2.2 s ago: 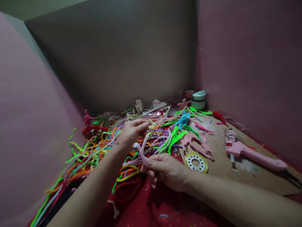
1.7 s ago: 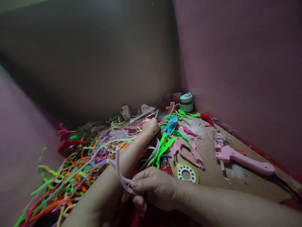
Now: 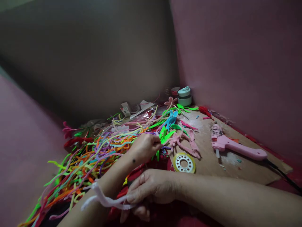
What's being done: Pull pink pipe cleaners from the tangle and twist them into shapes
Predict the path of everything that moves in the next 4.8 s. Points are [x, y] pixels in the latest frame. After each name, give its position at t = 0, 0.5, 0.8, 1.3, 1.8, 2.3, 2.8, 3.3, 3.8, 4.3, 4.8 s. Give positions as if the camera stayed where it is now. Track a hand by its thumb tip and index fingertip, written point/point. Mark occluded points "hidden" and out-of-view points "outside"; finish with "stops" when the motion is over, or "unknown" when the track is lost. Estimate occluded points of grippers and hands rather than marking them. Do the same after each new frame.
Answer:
light pink pipe cleaner: [109, 202] [110, 204] [113, 205] [118, 200] [121, 201] [125, 204] [129, 205] [131, 200] [136, 193] [149, 195] [148, 196]
bunch of light pink pipe cleaners: [152, 146] [152, 146] [152, 146] [152, 146] [152, 146] [152, 146] [152, 146] [146, 158] [145, 157] [133, 151] [140, 163]
left hand: [163, 145]/[159, 151] [166, 148]/[162, 153] [152, 140]/[152, 145] [94, 145]/[97, 145] [110, 143]/[112, 144] [119, 143]/[120, 144] [109, 142]/[111, 148] [134, 171]/[135, 168] [132, 169]/[134, 169] [126, 161]/[128, 162] [134, 182]/[144, 188]
right hand: [129, 202]/[127, 213] [131, 204]/[125, 220] [126, 206]/[121, 219] [125, 206]/[123, 215] [125, 207]/[122, 216] [127, 210]/[121, 218] [127, 212]/[123, 221] [131, 201]/[126, 207] [139, 196]/[127, 199] [144, 194]/[138, 196] [129, 177]/[129, 183]

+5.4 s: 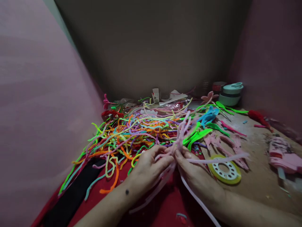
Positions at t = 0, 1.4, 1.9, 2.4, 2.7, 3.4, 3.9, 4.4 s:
light pink pipe cleaner: [184, 177] [183, 155] [167, 187] stops
bunch of light pink pipe cleaners: [174, 151] [172, 165] [168, 169] [159, 176] stops
wavy pink pipe cleaner: hidden hidden hidden [155, 116] [159, 121] [157, 121] [159, 134] [176, 125]
left hand: [173, 155]/[174, 152] [149, 170]/[150, 172] [146, 167]/[151, 163] [158, 133]/[159, 141] [159, 139]/[159, 143] [156, 136]/[152, 141] [153, 142]/[155, 142] [168, 152]/[169, 155]
right hand: [175, 150]/[167, 151] [193, 136]/[195, 138] [176, 137]/[174, 140] [170, 131]/[169, 135] [173, 132]/[170, 135] [173, 138]/[170, 142] [154, 141]/[151, 145] [174, 120]/[180, 121]

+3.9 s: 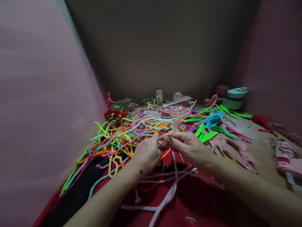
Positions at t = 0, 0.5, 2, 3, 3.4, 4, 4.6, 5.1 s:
wavy pink pipe cleaner: [168, 135] [185, 126] [198, 133] [197, 136] [197, 135] [193, 134] [196, 138] [199, 143]
left hand: [159, 142]/[161, 142] [177, 153]/[177, 156] [154, 142]/[156, 142] [145, 118]/[145, 120] [144, 117]/[143, 119] [185, 157]/[180, 144] [185, 169]/[187, 178] [181, 188]/[185, 197]
right hand: [165, 141]/[161, 146] [183, 121]/[190, 122] [200, 120]/[199, 121] [198, 122]/[196, 123] [197, 123]/[196, 123] [190, 127]/[192, 127] [199, 125]/[205, 126] unknown

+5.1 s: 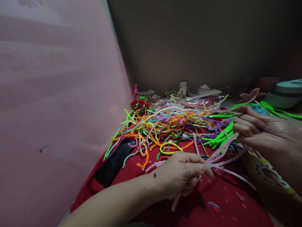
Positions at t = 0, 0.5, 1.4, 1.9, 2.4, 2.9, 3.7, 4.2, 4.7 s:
wavy pink pipe cleaner: [235, 134] [202, 137] [207, 133] [208, 132] [209, 137] [208, 139] [212, 136] [210, 138] [210, 139]
left hand: [210, 170]/[213, 179] [193, 152]/[197, 158] [186, 149]/[186, 157] [164, 120]/[160, 108] [171, 131]/[172, 124] [168, 130]/[170, 124] [162, 112]/[164, 112] [164, 115]/[163, 116] [152, 131]/[149, 132]

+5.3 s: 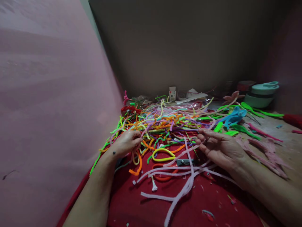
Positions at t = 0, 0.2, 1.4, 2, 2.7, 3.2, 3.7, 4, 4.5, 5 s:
wavy pink pipe cleaner: [200, 143] [202, 143] [221, 138] [227, 129] [226, 133] [219, 138] [220, 138] [219, 138] [220, 135] [219, 135]
pale peach pipe cleaner: hidden hidden hidden hidden hidden hidden [188, 113] [191, 106] [203, 85] hidden
tangle of multicolored pipe cleaners: [159, 124] [157, 124] [159, 121] [158, 117] [161, 121] [159, 119] stops
left hand: [142, 139]/[139, 145] [140, 130]/[139, 133] [160, 121]/[162, 117] [155, 117]/[157, 114] [168, 124]/[169, 121] [182, 133]/[183, 135] [184, 130]/[183, 134] [180, 121]/[179, 124] [183, 91]/[181, 93] [192, 101]/[192, 98]
right hand: [203, 133]/[203, 130] [205, 131]/[203, 129] [220, 121]/[221, 121] [222, 121]/[220, 120] [219, 122]/[216, 122] [218, 121]/[217, 121] [215, 124]/[214, 124] [213, 125]/[212, 124] [216, 123]/[215, 123] [216, 123]/[213, 123]

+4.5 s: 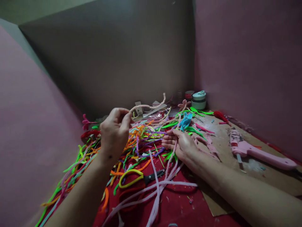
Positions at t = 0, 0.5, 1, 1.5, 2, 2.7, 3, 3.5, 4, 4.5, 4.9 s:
wavy pink pipe cleaner: [176, 143] [176, 142] [175, 145] [175, 145] [179, 140] [180, 138] [180, 138] [180, 138] [181, 137] [180, 138] [177, 139]
left hand: [130, 114]/[131, 116] [152, 116]/[152, 113] [131, 149]/[128, 133] [124, 138]/[124, 136] [125, 138]/[124, 137] [122, 138]/[121, 135] [119, 137]/[117, 138] [116, 137]/[115, 139] [117, 137]/[117, 138] [117, 138]/[118, 134] [114, 155]/[114, 142]
right hand: [172, 132]/[170, 133] [172, 132]/[169, 133] [171, 132]/[168, 134] [171, 133]/[167, 135] [175, 128]/[173, 128] [177, 128]/[175, 127] [176, 129]/[174, 128] [176, 128]/[174, 128] [178, 128]/[174, 127] [177, 128]/[174, 127] [173, 130]/[171, 129]

